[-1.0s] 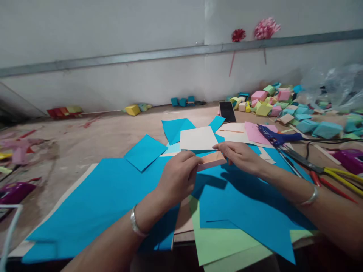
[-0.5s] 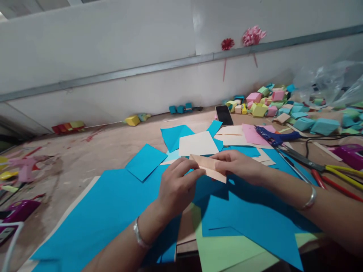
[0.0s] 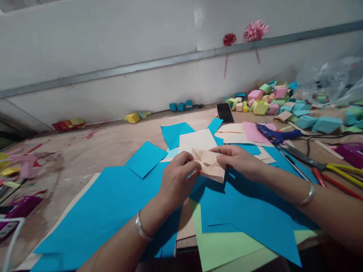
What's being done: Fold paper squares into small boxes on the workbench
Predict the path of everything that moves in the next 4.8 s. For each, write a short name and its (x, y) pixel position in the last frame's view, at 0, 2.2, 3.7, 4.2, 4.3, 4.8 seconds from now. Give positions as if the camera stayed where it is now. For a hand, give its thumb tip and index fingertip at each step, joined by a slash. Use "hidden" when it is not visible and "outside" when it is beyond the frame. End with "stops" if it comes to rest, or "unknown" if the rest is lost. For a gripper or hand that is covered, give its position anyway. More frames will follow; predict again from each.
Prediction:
creased peach origami paper: (209, 165) (210, 171) (216, 172) (213, 176) (212, 176) (209, 181)
left hand: (197, 169)/(199, 170) (189, 172)/(192, 179) (206, 178)/(211, 174) (206, 179)/(208, 182) (205, 177)/(205, 180) (200, 169)/(201, 170)
right hand: (218, 162)/(207, 158) (238, 170)/(235, 179) (215, 158)/(210, 151) (219, 167)/(221, 171) (218, 171)/(220, 172) (215, 174)/(209, 169)

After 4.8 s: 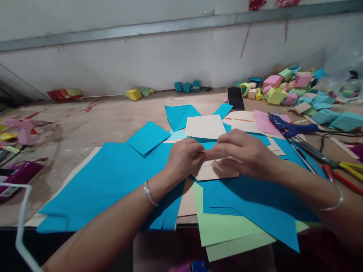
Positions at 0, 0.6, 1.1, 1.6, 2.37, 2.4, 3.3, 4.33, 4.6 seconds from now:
creased peach origami paper: (212, 165) (208, 163) (211, 162) (219, 146) (204, 142) (204, 142) (210, 146) (210, 148) (209, 149)
left hand: (204, 153)/(204, 154) (203, 158)/(212, 156) (201, 158)/(207, 158) (187, 131)/(188, 128) (211, 160)/(216, 145) (211, 162)/(216, 145) (207, 150)/(209, 145) (205, 148)/(203, 143) (204, 147)/(198, 148)
right hand: (221, 159)/(214, 154) (218, 160)/(217, 158) (223, 164)/(222, 161) (223, 144)/(226, 151) (212, 168)/(212, 154) (212, 169)/(212, 155) (228, 146)/(221, 141) (223, 149)/(226, 147) (222, 149)/(226, 147)

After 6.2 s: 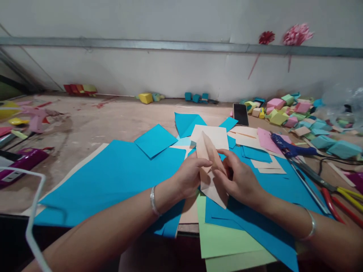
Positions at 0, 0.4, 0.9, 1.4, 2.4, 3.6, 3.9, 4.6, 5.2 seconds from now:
creased peach origami paper: (211, 168) (216, 163) (216, 165) (214, 166) (224, 178) (229, 180) (224, 181) (221, 192) (229, 187)
left hand: (214, 166)/(216, 152) (217, 163)/(225, 153) (223, 170)/(226, 162) (225, 164)/(227, 162) (224, 174)/(227, 162) (226, 171)/(227, 167) (220, 167)/(224, 165) (214, 172)/(216, 173) (223, 163)/(228, 165)
right hand: (217, 171)/(216, 154) (222, 165)/(222, 154) (226, 165)/(231, 167) (220, 169)/(223, 166) (229, 163)/(231, 159) (228, 162)/(228, 164) (226, 165)/(223, 164) (221, 176)/(220, 177) (231, 167)/(222, 163)

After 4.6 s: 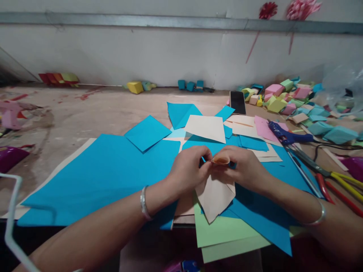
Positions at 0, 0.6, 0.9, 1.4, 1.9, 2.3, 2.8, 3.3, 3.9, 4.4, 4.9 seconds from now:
creased peach origami paper: (217, 184) (224, 179) (219, 177) (223, 177) (223, 186) (211, 183) (218, 179) (217, 185) (226, 197) (216, 199) (217, 197)
left hand: (209, 164)/(211, 164) (218, 154)/(224, 156) (219, 150)/(221, 153) (220, 157)/(219, 154) (220, 164)/(217, 161) (206, 160)/(211, 161) (210, 160)/(214, 162) (210, 162)/(221, 160) (215, 152)/(209, 157) (213, 168)/(210, 175) (211, 167)/(206, 176)
right hand: (216, 167)/(215, 168) (227, 158)/(217, 154) (225, 160)/(216, 153) (227, 155)/(220, 154) (221, 160)/(220, 153) (218, 169)/(216, 151) (225, 159)/(227, 167) (223, 160)/(220, 162) (225, 166)/(229, 173) (221, 167)/(224, 175) (233, 158)/(227, 148)

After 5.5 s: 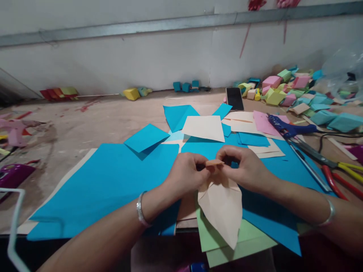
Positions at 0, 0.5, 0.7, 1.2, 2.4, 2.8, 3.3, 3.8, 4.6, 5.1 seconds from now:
creased peach origami paper: (220, 199) (222, 199) (222, 198) (220, 198) (226, 196) (220, 187) (224, 180) (217, 184) (227, 188) (226, 182)
left hand: (212, 168)/(211, 176) (213, 170)/(215, 173) (211, 170)/(215, 174) (211, 170)/(209, 176) (215, 174)/(214, 169) (210, 166)/(209, 168) (206, 167)/(207, 171) (213, 162)/(213, 165) (213, 161)/(213, 159) (209, 165)/(218, 159)
right hand: (223, 166)/(220, 168) (227, 168)/(220, 170) (226, 168)/(219, 173) (223, 167)/(219, 171) (228, 166)/(230, 172) (229, 162)/(232, 165) (234, 162)/(229, 166) (229, 166)/(223, 171) (224, 165)/(217, 155) (229, 163)/(224, 161)

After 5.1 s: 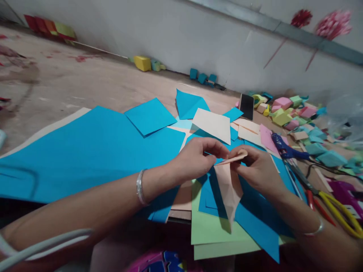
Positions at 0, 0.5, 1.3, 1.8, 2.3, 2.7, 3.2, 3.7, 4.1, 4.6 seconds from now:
creased peach origami paper: (229, 183) (232, 176) (224, 175) (227, 169) (234, 167) (231, 174) (230, 185) (232, 187) (233, 188) (232, 190)
left hand: (217, 162)/(229, 159) (226, 163)/(227, 157) (223, 157)/(223, 156) (224, 152)/(221, 153) (223, 154)/(226, 156) (229, 160)/(230, 156) (224, 160)/(225, 161) (217, 161)/(223, 163) (216, 161)/(225, 164) (223, 161)/(224, 164)
right hand: (234, 165)/(230, 163) (235, 157)/(235, 154) (230, 158)/(232, 143) (234, 153)/(247, 125) (236, 152)/(241, 129) (233, 154)/(249, 122) (229, 159)/(228, 144) (230, 163)/(232, 164) (231, 162)/(232, 166) (235, 162)/(232, 169)

